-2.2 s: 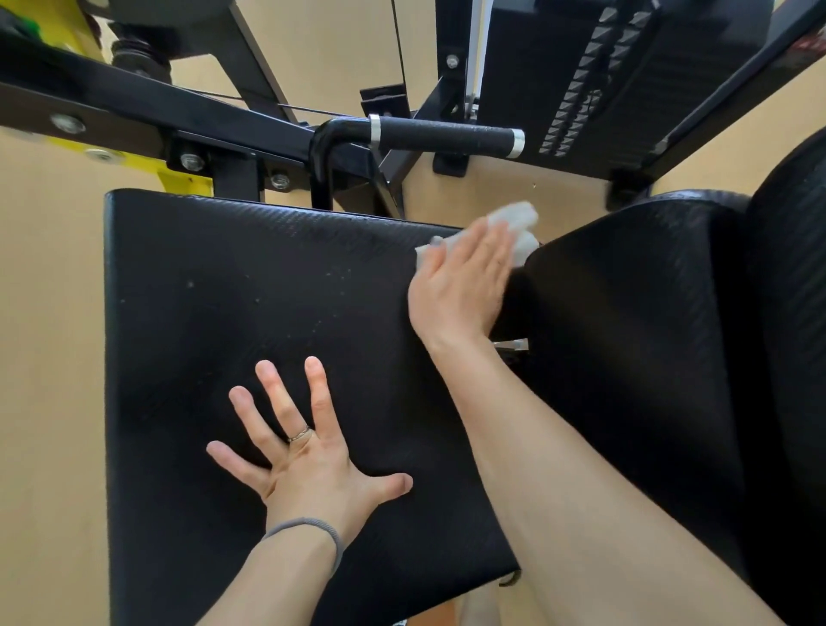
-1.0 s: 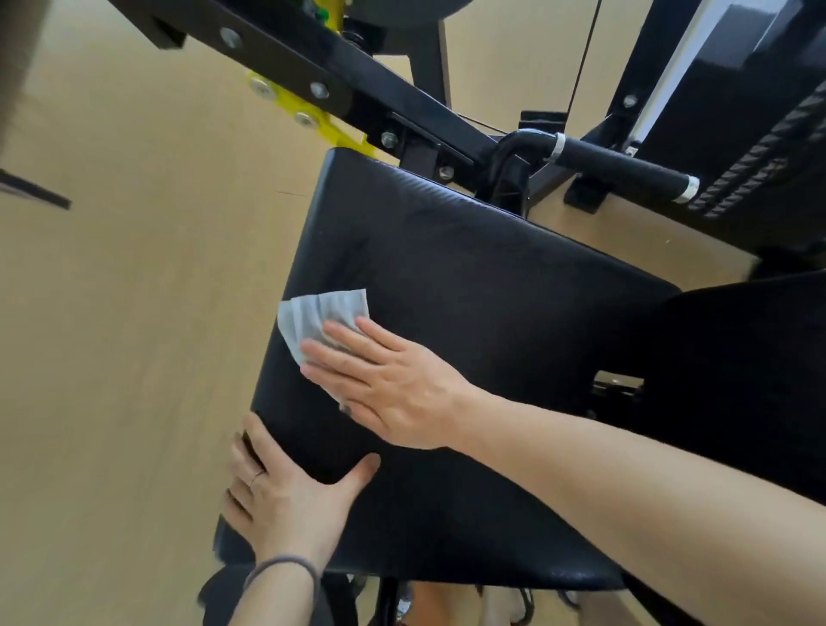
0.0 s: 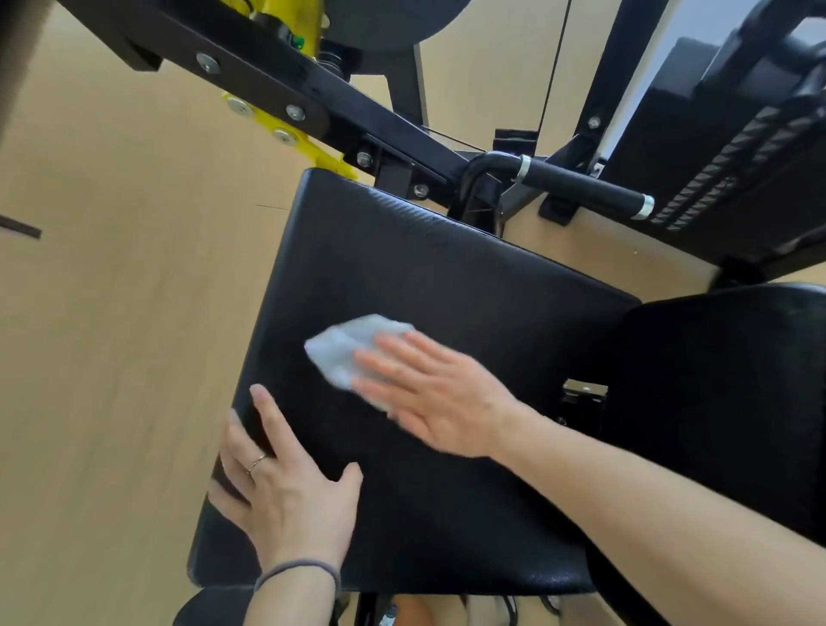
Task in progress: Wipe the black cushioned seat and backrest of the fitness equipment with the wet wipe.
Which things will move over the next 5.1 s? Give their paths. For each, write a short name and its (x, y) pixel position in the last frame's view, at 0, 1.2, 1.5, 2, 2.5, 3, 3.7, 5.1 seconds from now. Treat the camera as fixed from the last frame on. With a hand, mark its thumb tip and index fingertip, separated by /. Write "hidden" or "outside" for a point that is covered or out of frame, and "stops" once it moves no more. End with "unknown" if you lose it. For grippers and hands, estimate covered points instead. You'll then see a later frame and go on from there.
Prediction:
white wet wipe: (360, 354) (532, 251) (334, 195) (496, 257) (525, 153) (522, 183) (536, 198) hidden
left hand: (361, 462)/(258, 390) (375, 305)/(364, 309) stops
right hand: (397, 401)/(366, 358) (539, 244)/(530, 275) (347, 179)/(357, 201) (506, 237)/(519, 264) (531, 165)/(545, 149) (554, 181)/(536, 158) (535, 169)/(530, 168) (544, 197)/(546, 191)

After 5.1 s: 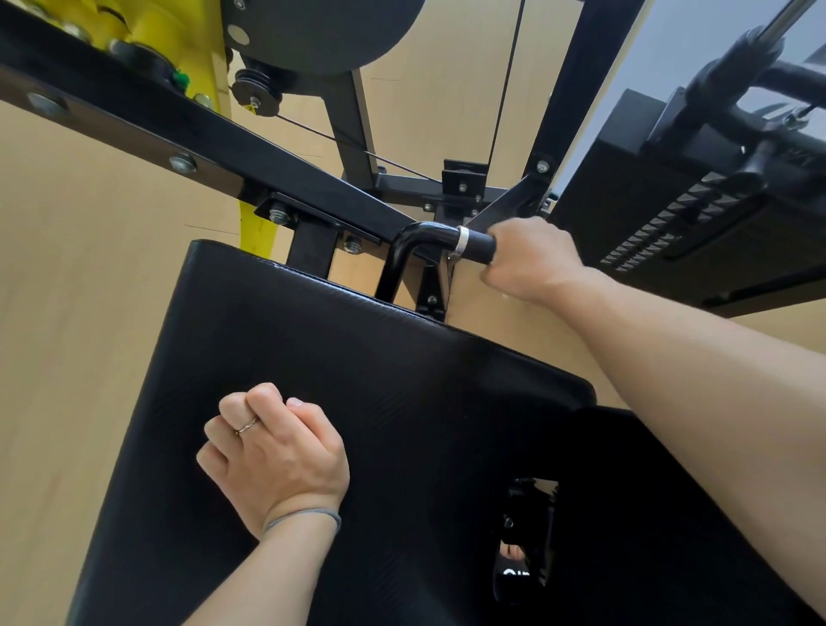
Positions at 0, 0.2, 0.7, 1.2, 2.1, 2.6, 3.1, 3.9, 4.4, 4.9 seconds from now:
white wet wipe: hidden hidden (527, 364) (337, 496) outside outside outside (121, 511) (175, 510) outside
left hand: (285, 409)/(273, 411) (285, 408)/(273, 412) (282, 408)/(271, 413) (276, 489)/(274, 454) outside outside outside outside outside outside
right hand: (488, 267)/(491, 260) (552, 277)/(560, 268) (507, 322)/(518, 330) (298, 483)/(310, 449) outside outside outside/(93, 616) (110, 548)/(120, 474) (154, 562)/(206, 475) outside

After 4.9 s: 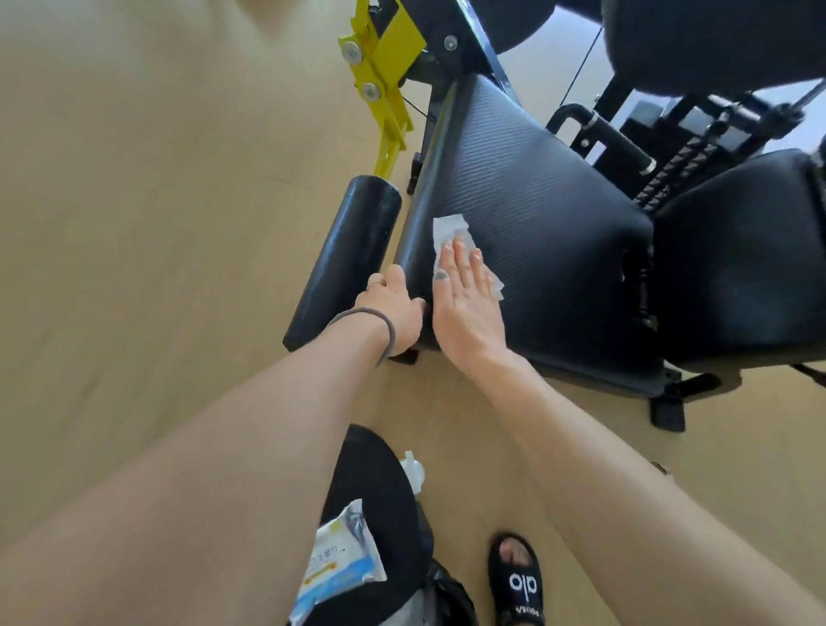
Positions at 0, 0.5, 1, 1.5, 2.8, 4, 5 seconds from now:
white wet wipe: (460, 249) (464, 272) (468, 293) (457, 255) (397, 293) (397, 260) (429, 230)
left hand: (415, 297)/(399, 291) (417, 294)/(398, 294) (421, 298)/(409, 293) (392, 281)/(382, 292) (422, 180)/(439, 191) (380, 282)/(422, 255) (408, 259)/(449, 213)
right hand: (446, 273)/(456, 238) (442, 295)/(459, 263) (446, 305)/(481, 293) (430, 269)/(459, 250) (387, 297)/(402, 283) (365, 249)/(422, 273) (409, 332)/(444, 325)

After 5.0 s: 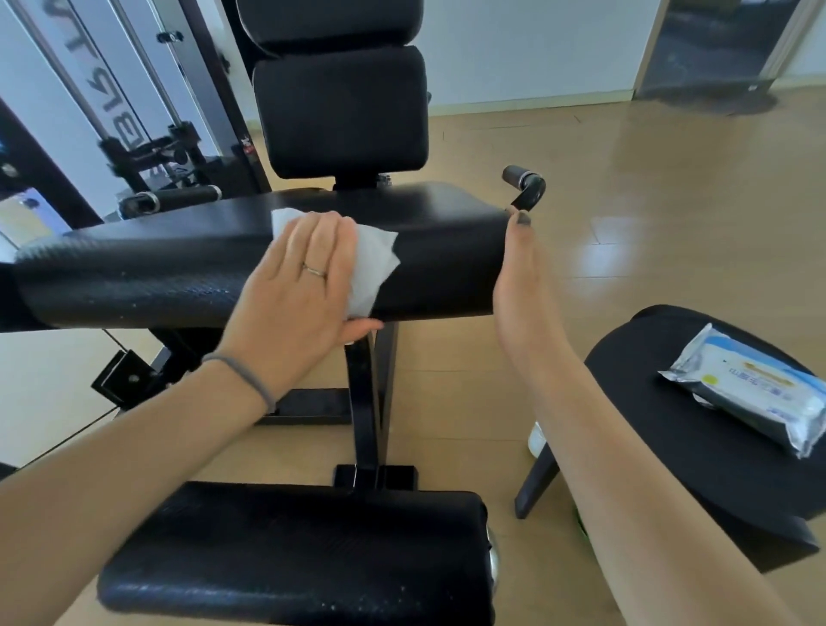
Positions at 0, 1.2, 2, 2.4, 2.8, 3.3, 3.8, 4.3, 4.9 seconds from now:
white wet wipe: (342, 258) (140, 255) (56, 271) (128, 300) (272, 322) (156, 293) (438, 233) (491, 235) (423, 242)
left hand: (372, 312)/(333, 209) (174, 250)/(161, 239) (59, 273)/(17, 276) (147, 285)/(112, 311) (282, 313)/(315, 301) (186, 271)/(143, 305) (440, 224)/(422, 219) (485, 254)/(481, 214) (407, 305)/(415, 235)
right hand: (523, 217)/(485, 214) (320, 220)/(351, 224) (325, 224)/(353, 225) (379, 223)/(394, 208) (513, 207)/(508, 185) (521, 206)/(514, 180) (533, 199)/(478, 224) (550, 210)/(485, 220) (531, 239)/(478, 241)

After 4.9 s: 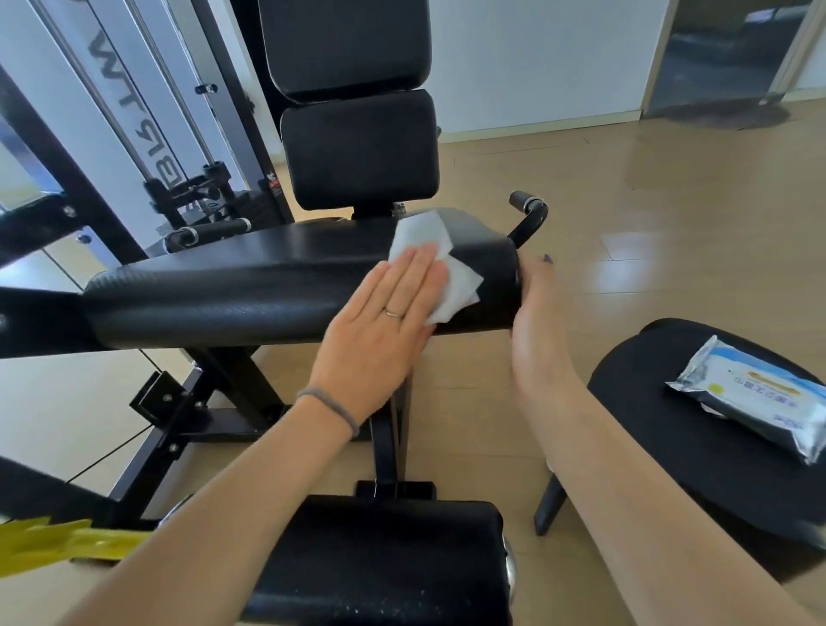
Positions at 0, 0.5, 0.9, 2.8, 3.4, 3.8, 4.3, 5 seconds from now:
white wet wipe: (434, 265) (248, 307) (327, 330) (135, 319) (122, 277) (411, 270) (438, 256) (447, 529)
left hand: (420, 321)/(427, 259) (266, 307)/(220, 316) (393, 311)/(364, 327) (212, 330)/(184, 336) (127, 271)/(135, 271) (399, 329)/(414, 274) (426, 315)/(435, 264) (440, 582)/(425, 533)
right hand: (531, 260)/(484, 263) (528, 260)/(508, 268) (524, 259)/(502, 266) (326, 332)/(308, 274) (317, 332)/(303, 278) (451, 268)/(463, 235) (459, 295)/(472, 249) (490, 482)/(476, 496)

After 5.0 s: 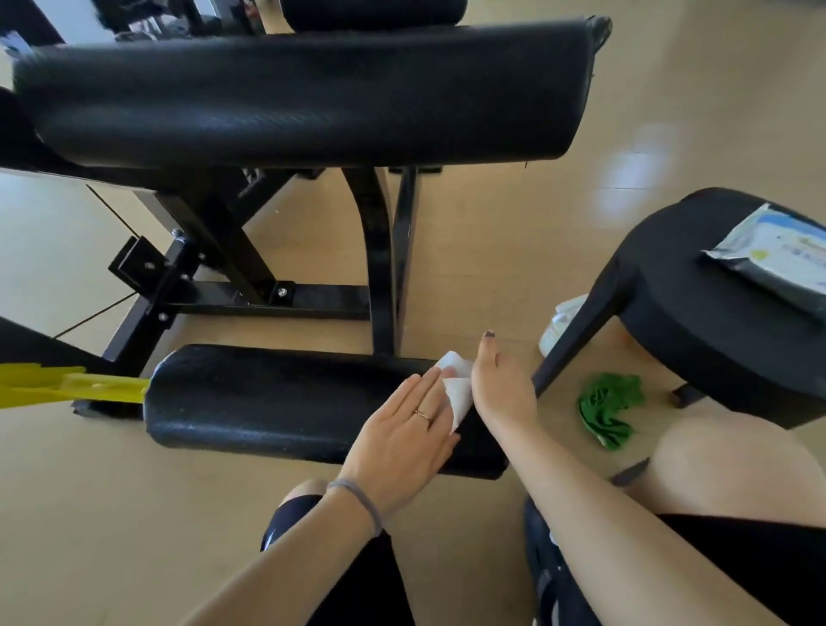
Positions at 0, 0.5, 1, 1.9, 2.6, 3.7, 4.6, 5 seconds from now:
white wet wipe: (453, 383) (464, 388) (491, 396) (351, 372) (359, 376) (319, 360) (392, 367) (341, 361)
left hand: (444, 427)/(430, 387) (477, 438)/(465, 377) (517, 472)/(491, 390) (389, 398)/(343, 360) (353, 405)/(348, 360) (311, 375)/(308, 352) (374, 392)/(380, 363) (335, 379)/(334, 351)
right hand: (499, 343)/(481, 359) (501, 330)/(473, 359) (507, 334)/(471, 347) (485, 335)/(476, 376) (479, 336)/(468, 365) (505, 342)/(488, 379) (501, 362)/(490, 393) (502, 362)/(491, 380)

